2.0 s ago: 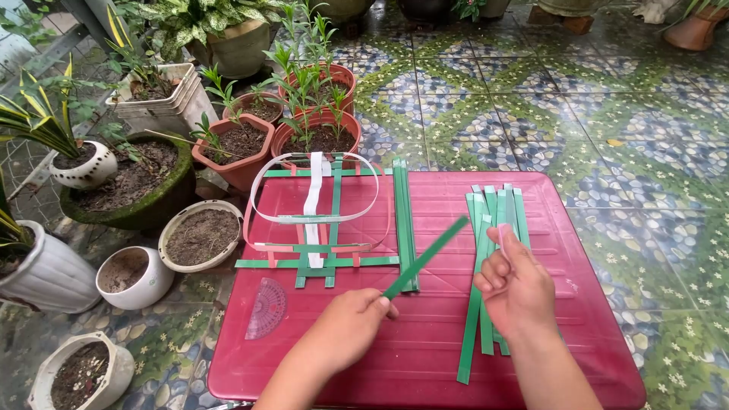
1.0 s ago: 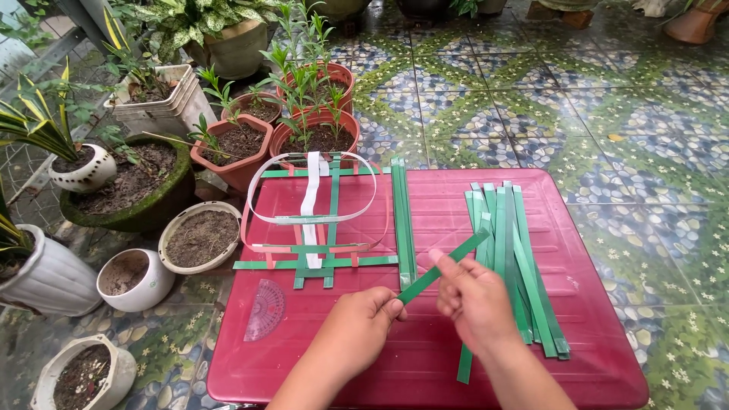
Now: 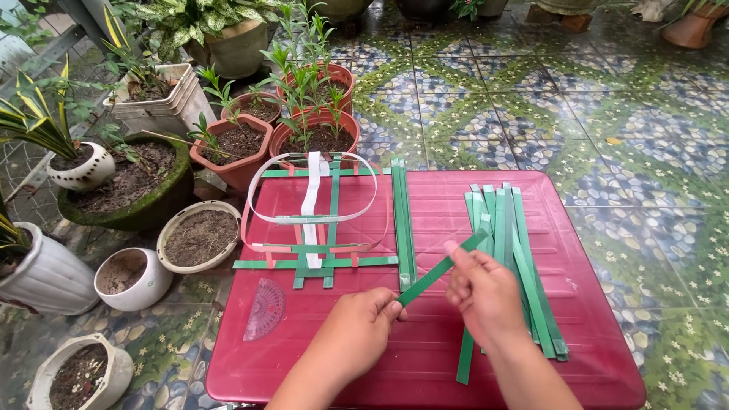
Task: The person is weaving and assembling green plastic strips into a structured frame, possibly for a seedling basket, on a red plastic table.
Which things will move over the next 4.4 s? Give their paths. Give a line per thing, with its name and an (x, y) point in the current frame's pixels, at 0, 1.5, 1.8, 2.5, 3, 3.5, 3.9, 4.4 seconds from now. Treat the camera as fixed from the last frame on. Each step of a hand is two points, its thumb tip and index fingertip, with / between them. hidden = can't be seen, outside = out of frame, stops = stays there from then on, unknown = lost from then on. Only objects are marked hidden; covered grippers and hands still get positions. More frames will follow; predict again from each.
single green plastic strip: (441, 268) (439, 264) (436, 275) (302, 258) (448, 250) (449, 269) stops
small pink folded pad: (451, 247) (399, 283) (466, 240) (412, 276) (410, 283) (455, 252) (462, 246) (442, 256)
left hand: (395, 305)/(403, 322) (391, 305)/(393, 321) (390, 307)/(397, 322) (363, 271)/(388, 267) (409, 308)/(421, 332) (399, 315)/(397, 342) stops
right hand: (451, 248)/(467, 273) (399, 284)/(417, 307) (469, 243)/(461, 245) (419, 283)/(407, 282) (414, 287)/(399, 297) (454, 253)/(473, 287) (467, 249)/(448, 246) (441, 257)/(465, 285)

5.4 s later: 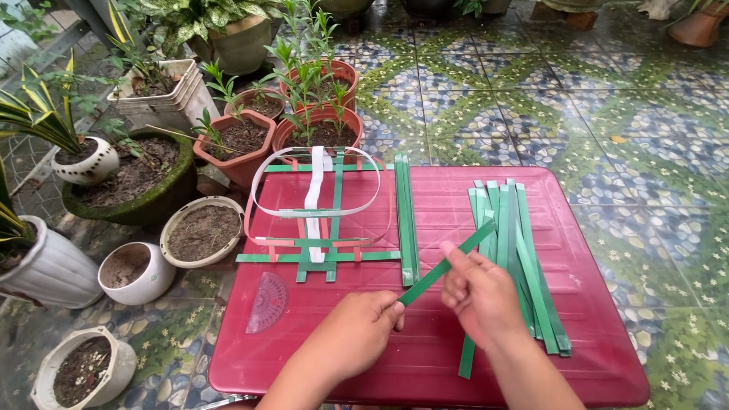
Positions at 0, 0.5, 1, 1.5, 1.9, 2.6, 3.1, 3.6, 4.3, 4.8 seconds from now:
single green plastic strip: (447, 264) (447, 253) (442, 270) (452, 240) (450, 259) (446, 254) (447, 267) (448, 254) (451, 252) (437, 262)
small pink folded pad: (448, 247) (406, 275) (464, 238) (402, 276) (430, 257) (397, 277) (476, 234) (402, 273) (407, 275) (511, 229)
left hand: (399, 304)/(396, 334) (399, 302)/(405, 324) (394, 309)/(391, 338) (400, 294)/(399, 302) (401, 297)/(386, 315) (392, 298)/(388, 309) (397, 301)/(386, 317) (394, 297)/(386, 311) (397, 298)/(390, 311) (394, 304)/(394, 315)
right hand: (446, 250)/(468, 274) (405, 274)/(402, 292) (468, 239)/(464, 250) (404, 278)/(414, 305) (429, 260)/(453, 287) (399, 281)/(405, 306) (479, 238)/(473, 250) (401, 274)/(424, 310) (405, 278)/(420, 299) (515, 236)/(508, 228)

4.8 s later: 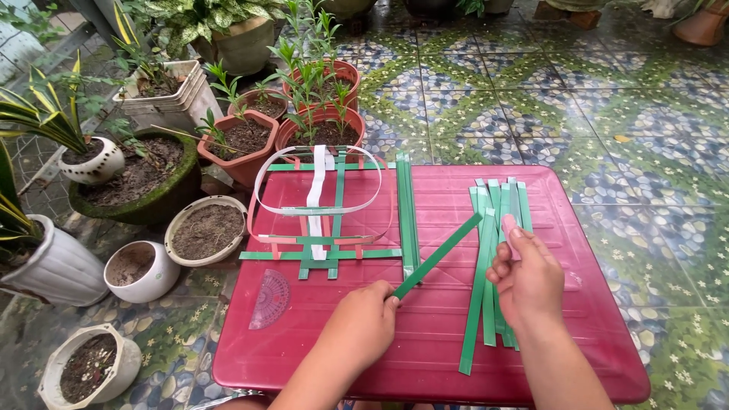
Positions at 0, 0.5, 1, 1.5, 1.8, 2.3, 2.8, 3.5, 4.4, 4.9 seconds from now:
single green plastic strip: (436, 257) (455, 240) stops
small pink folded pad: (508, 223) (428, 254) (376, 283) stops
left hand: (392, 299)/(392, 309) (371, 269)/(386, 256) (315, 311)/(327, 295) (270, 287)/(245, 268) (266, 293)/(243, 273) stops
right hand: (512, 231)/(505, 222) (434, 275)/(423, 249) (414, 304)/(417, 269) (546, 279)/(561, 261) (553, 280)/(563, 265) (553, 287)/(568, 265) (551, 282)/(553, 278) (555, 285)/(554, 283) stops

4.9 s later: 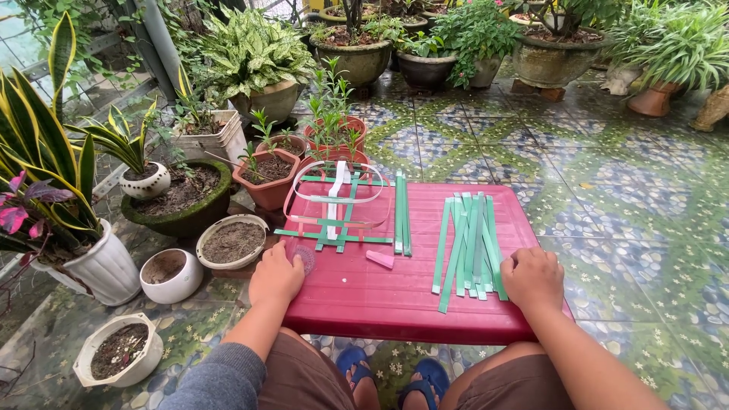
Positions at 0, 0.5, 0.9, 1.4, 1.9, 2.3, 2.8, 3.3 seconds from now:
left hand: (296, 259)/(282, 246) (297, 259)/(283, 246) (297, 259)/(283, 246) (296, 259)/(282, 246) (297, 258)/(283, 245) (294, 258)/(279, 240) (327, 274)/(322, 251) (332, 266)/(331, 245)
right hand: (513, 260)/(514, 262) (513, 260)/(513, 262) (513, 260)/(513, 262) (513, 261)/(513, 262) (513, 260)/(514, 263) (529, 269)/(527, 262) (492, 283)/(495, 262) (495, 271)/(496, 253)

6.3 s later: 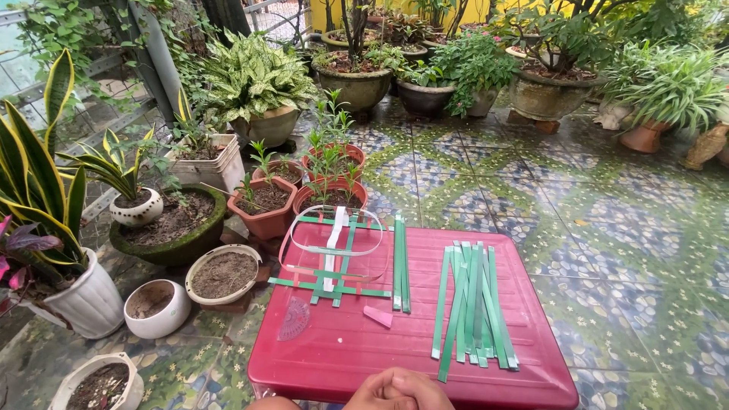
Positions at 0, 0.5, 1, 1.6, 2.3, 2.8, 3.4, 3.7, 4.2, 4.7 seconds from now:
bundle of green plastic strips: (477, 305) (477, 305) (477, 305) (477, 305) (477, 305) (477, 293) (477, 299) (473, 299) (477, 292) (466, 259)
left hand: (409, 398)/(414, 394) (412, 404)/(432, 368) (416, 400)/(429, 375) (416, 351)/(423, 336) (392, 295)/(398, 293) (408, 317)/(410, 312) (403, 325)/(405, 323) (405, 326)/(407, 327) (371, 302)/(373, 302) (396, 296)/(399, 289)

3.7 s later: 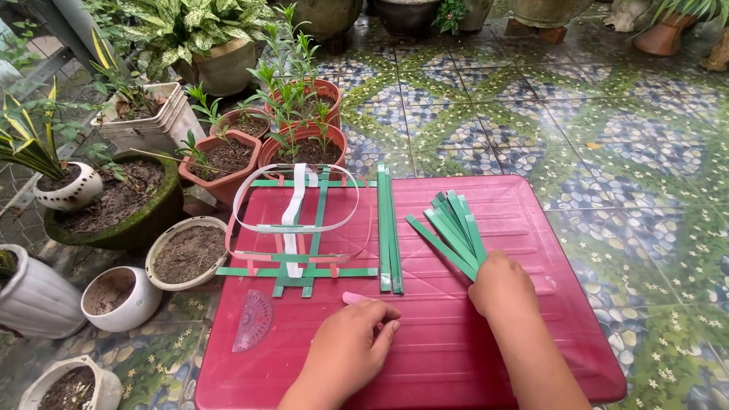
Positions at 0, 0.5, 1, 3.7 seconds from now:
bundle of green plastic strips: (478, 264) (484, 256) (470, 227) (373, 289)
left hand: (394, 324)/(396, 322) (345, 298)/(350, 295) (374, 297)/(379, 282) (373, 277)/(389, 258)
right hand: (488, 290)/(492, 276) (485, 275)/(497, 270) (432, 263)/(439, 262) unknown

